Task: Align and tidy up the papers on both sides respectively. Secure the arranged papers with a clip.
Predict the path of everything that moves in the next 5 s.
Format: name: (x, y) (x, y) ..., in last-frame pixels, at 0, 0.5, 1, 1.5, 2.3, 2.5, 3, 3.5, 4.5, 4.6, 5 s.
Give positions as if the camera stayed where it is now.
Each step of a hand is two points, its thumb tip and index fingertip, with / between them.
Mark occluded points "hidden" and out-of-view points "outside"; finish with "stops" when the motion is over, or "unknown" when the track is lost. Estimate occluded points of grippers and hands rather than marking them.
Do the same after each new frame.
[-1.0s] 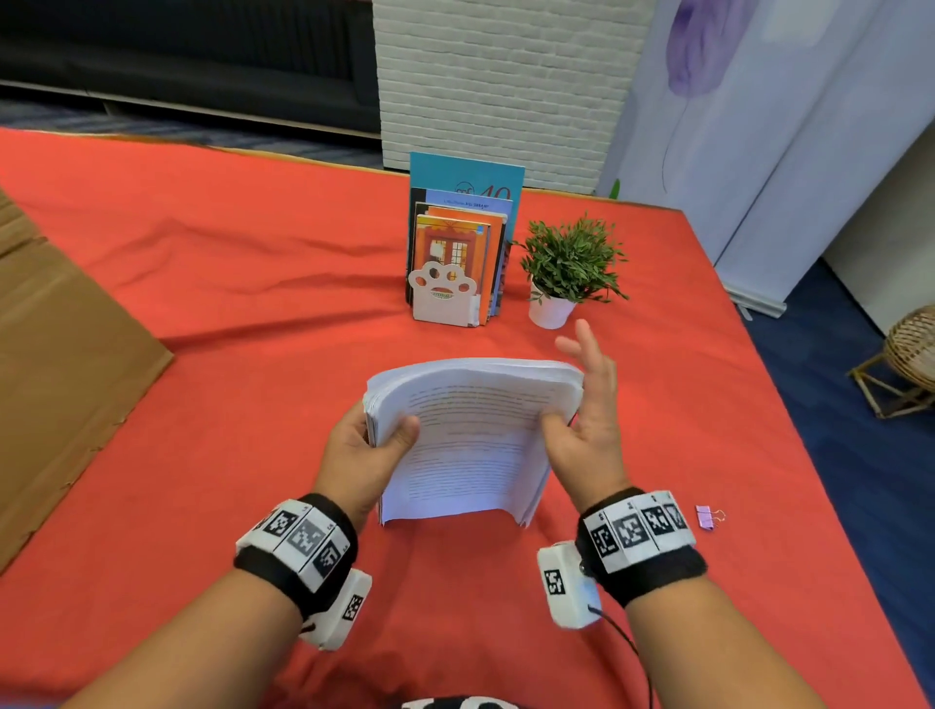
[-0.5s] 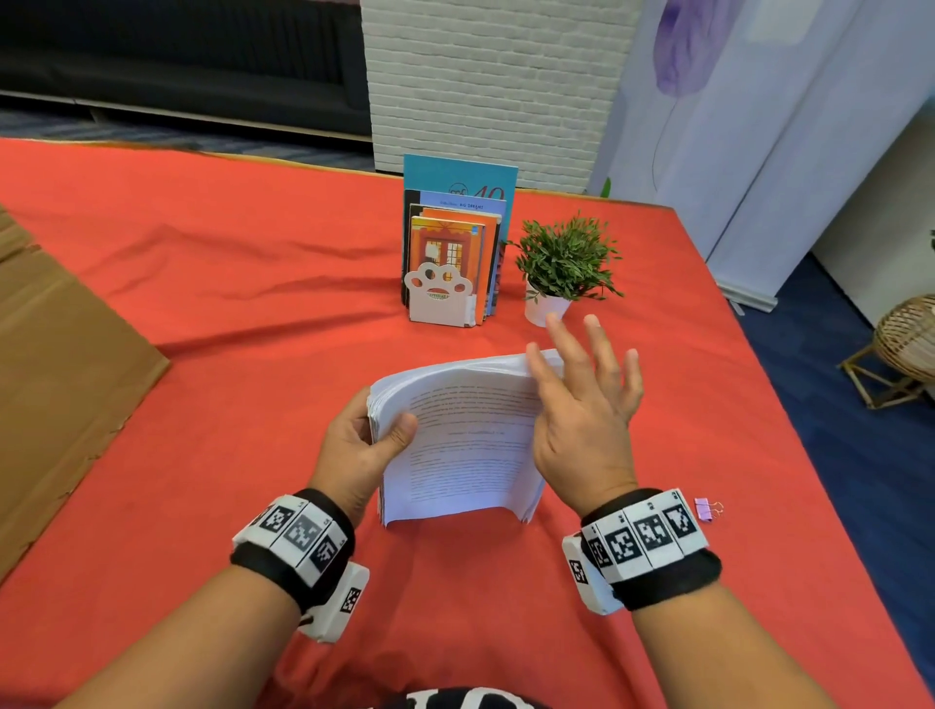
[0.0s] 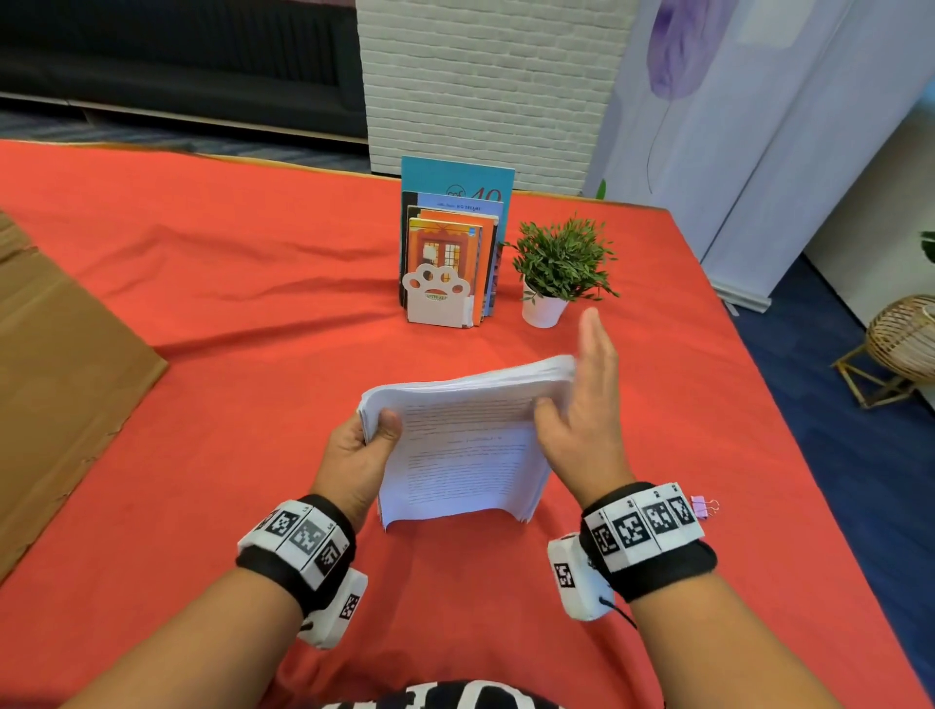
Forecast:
stack of printed white papers: (465, 441) (464, 440) (464, 435) (437, 494) (459, 433) (476, 431) (477, 428) (483, 471) (473, 556) (478, 551) (470, 548)
small purple binder clip: (701, 507) (701, 507) (701, 507) (701, 507) (701, 507) (701, 507) (701, 507) (701, 507) (619, 445) (570, 426) (506, 419)
left hand: (397, 410)/(415, 402) (419, 413)/(405, 395) (404, 416)/(412, 405) (374, 458)/(378, 454) (412, 412)/(410, 401) (436, 437)/(425, 408) (434, 428)/(443, 405) (424, 434)/(440, 417) (430, 515)/(438, 504) (434, 512)/(445, 502) (431, 508)/(446, 497)
right hand: (552, 406)/(571, 318) (561, 422)/(536, 366) (524, 441)/(528, 390) (508, 449)/(491, 448) (534, 440)/(520, 409) (533, 453)/(531, 412) (561, 390)/(547, 345) (572, 396)/(579, 349) (623, 441)/(615, 450) (563, 428)/(561, 435) (505, 423)/(508, 415)

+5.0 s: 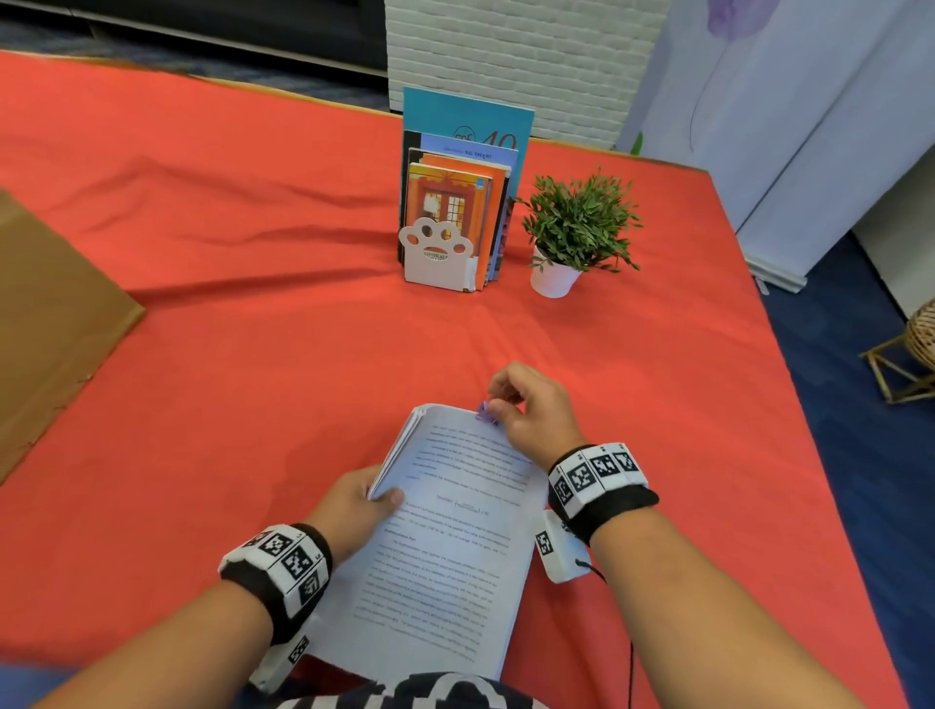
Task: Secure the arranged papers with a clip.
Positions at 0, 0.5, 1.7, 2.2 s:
stack of printed white papers: (440, 541) (424, 504) (390, 419) (543, 395)
small purple binder clip: (485, 412) (449, 375) (346, 295) (553, 325)
left hand: (402, 493)/(419, 483) (383, 450)/(397, 437) (337, 394)/(337, 377) (371, 498)/(359, 459)
right hand: (491, 408)/(494, 400) (463, 421)/(465, 427) (480, 452)/(474, 448) (595, 442)/(590, 443)

